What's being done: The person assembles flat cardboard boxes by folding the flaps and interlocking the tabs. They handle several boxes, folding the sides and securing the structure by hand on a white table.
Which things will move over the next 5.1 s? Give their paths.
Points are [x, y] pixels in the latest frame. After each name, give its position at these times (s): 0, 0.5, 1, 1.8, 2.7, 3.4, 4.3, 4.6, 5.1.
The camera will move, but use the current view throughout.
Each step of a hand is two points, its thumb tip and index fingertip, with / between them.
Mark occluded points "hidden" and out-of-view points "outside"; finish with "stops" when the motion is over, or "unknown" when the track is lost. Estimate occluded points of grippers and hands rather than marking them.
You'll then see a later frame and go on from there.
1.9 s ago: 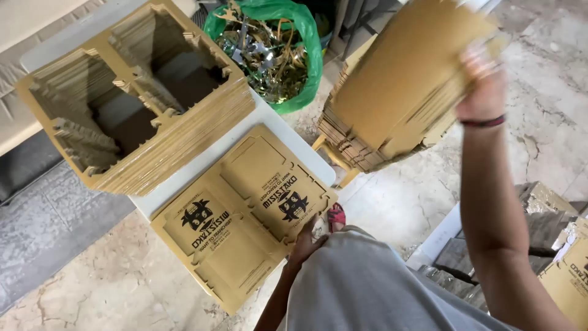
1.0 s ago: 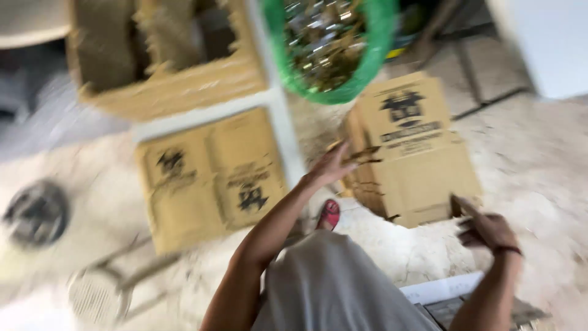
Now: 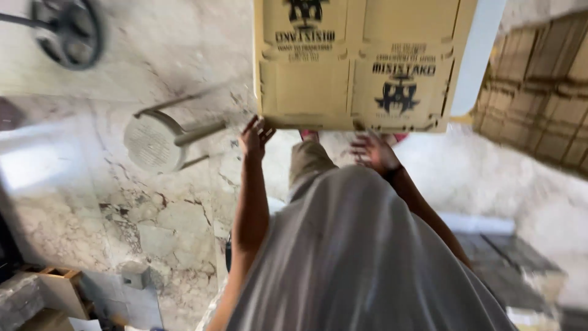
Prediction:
printed Misistako cardboard box blank: [406, 51] [398, 48] [404, 51] [399, 61] [394, 72] [401, 60] [405, 60] [399, 65] [392, 87]
left hand: [263, 118]/[256, 114] [254, 119]/[249, 117] [283, 106]/[263, 79] [362, 119]/[377, 103] [346, 114]/[351, 118] [351, 124]/[347, 76] [327, 120]/[348, 81] [325, 116]/[343, 80] [304, 114]/[340, 118]
right hand: [369, 131]/[356, 137] [347, 120]/[342, 128] [335, 120]/[333, 127] [346, 124]/[344, 125] [347, 125]/[348, 122] [352, 119]/[347, 135] [343, 121]/[339, 129] [340, 132]/[334, 134] [321, 124]/[317, 131]

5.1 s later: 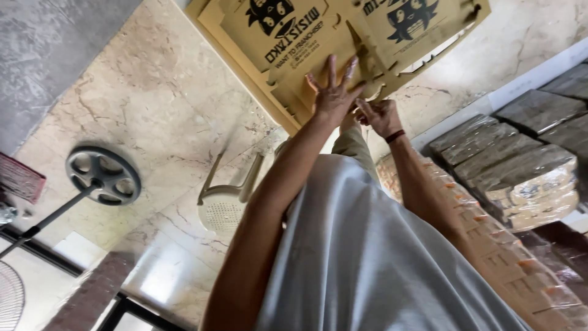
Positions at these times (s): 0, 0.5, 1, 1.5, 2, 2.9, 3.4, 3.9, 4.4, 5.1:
die-cut cardboard sheet frame: [342, 23] [353, 35] [354, 40] [349, 46] [347, 45] [338, 30] [338, 30] [344, 2] outside outside
printed Misistako cardboard box blank: [402, 11] [402, 39] hidden hidden hidden hidden hidden outside outside outside
left hand: [332, 105]/[367, 81] [321, 116]/[354, 91] [318, 119]/[350, 92] [310, 102]/[348, 85] [313, 112]/[346, 89] [318, 122]/[348, 85] [312, 103]/[349, 87] [341, 100]/[343, 80] [418, 87]/[412, 40] [413, 68]/[410, 38]
right hand: [356, 102]/[355, 111] [328, 127]/[325, 132] [329, 126]/[320, 137] [317, 127]/[308, 139] [320, 120]/[309, 131] [319, 114]/[308, 131] [317, 125]/[308, 138] [328, 128]/[336, 126] [403, 115]/[406, 111] outside

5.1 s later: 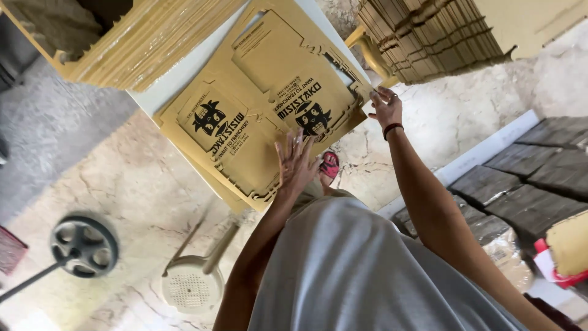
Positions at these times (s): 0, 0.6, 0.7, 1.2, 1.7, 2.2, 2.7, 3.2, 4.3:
die-cut cardboard sheet frame: [265, 103] [260, 102] [259, 100] [263, 102] [267, 93] [260, 99] [257, 95] [255, 95] [253, 98]
left hand: [319, 156]/[313, 135] [328, 140]/[320, 129] [326, 136]/[320, 129] [284, 146]/[263, 134] [199, 126]/[163, 119] [180, 121]/[167, 114] [180, 132]/[172, 115] [179, 134]/[162, 105] [295, 140]/[277, 124]
right hand: [371, 92]/[379, 89] [366, 72]/[369, 58] [368, 67]/[370, 51] [363, 71]/[367, 54] [335, 43]/[343, 32] [321, 41]/[328, 28] [322, 44]/[321, 29] [325, 40]/[297, 29] [313, 109]/[301, 92]

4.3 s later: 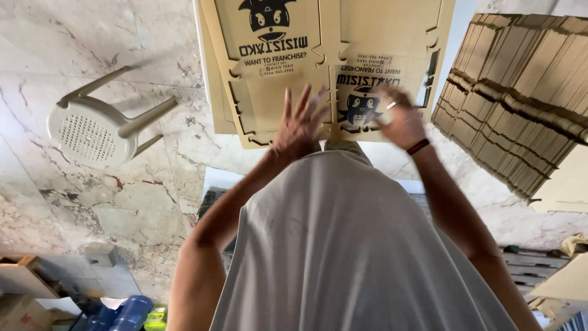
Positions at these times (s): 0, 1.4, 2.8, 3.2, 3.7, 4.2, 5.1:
printed Misistako cardboard box blank: [276, 60] [284, 77] [276, 67] [278, 65] stops
left hand: [331, 130]/[332, 106] [325, 151]/[322, 127] [238, 102]/[207, 75] [236, 92]/[225, 54] [224, 98]/[240, 53] [225, 99]/[235, 57] [230, 81]/[244, 59]
right hand: [370, 115]/[376, 89] [339, 137]/[333, 123] [343, 140]/[332, 122] [342, 145]/[332, 131] [435, 60]/[451, 33] [441, 68]/[443, 22] [454, 54]/[442, 25]

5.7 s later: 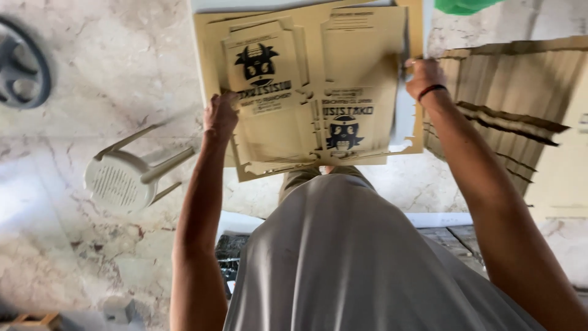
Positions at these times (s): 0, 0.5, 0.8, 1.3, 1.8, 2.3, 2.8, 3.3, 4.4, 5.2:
die-cut cardboard sheet frame: [314, 87] [315, 84] [316, 82] [318, 78] [332, 87] [357, 48] outside outside outside outside
left hand: [234, 111]/[236, 94] [239, 112]/[242, 97] [239, 113]/[237, 101] [243, 114]/[238, 100] [228, 106]/[230, 95] [144, 59]/[155, 41] outside outside outside outside
right hand: [415, 82]/[404, 66] [413, 78]/[408, 68] [410, 81]/[406, 70] [415, 74]/[409, 64] [445, 80]/[446, 69] [566, 51]/outside outside outside outside outside

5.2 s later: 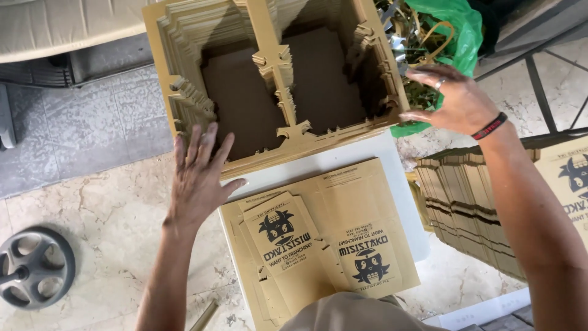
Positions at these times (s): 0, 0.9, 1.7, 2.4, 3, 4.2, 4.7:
left hand: [243, 180]/[231, 137] [377, 122]/[374, 119] [380, 121]/[387, 111] [382, 118]/[388, 107] [387, 117]/[391, 105] [374, 118]/[380, 112] [376, 120]/[382, 112]
right hand: [402, 116]/[408, 75] [405, 115]/[410, 109] [407, 118]/[414, 102] [410, 117]/[416, 102] [409, 112]/[414, 99] [361, 21]/[378, 13] outside

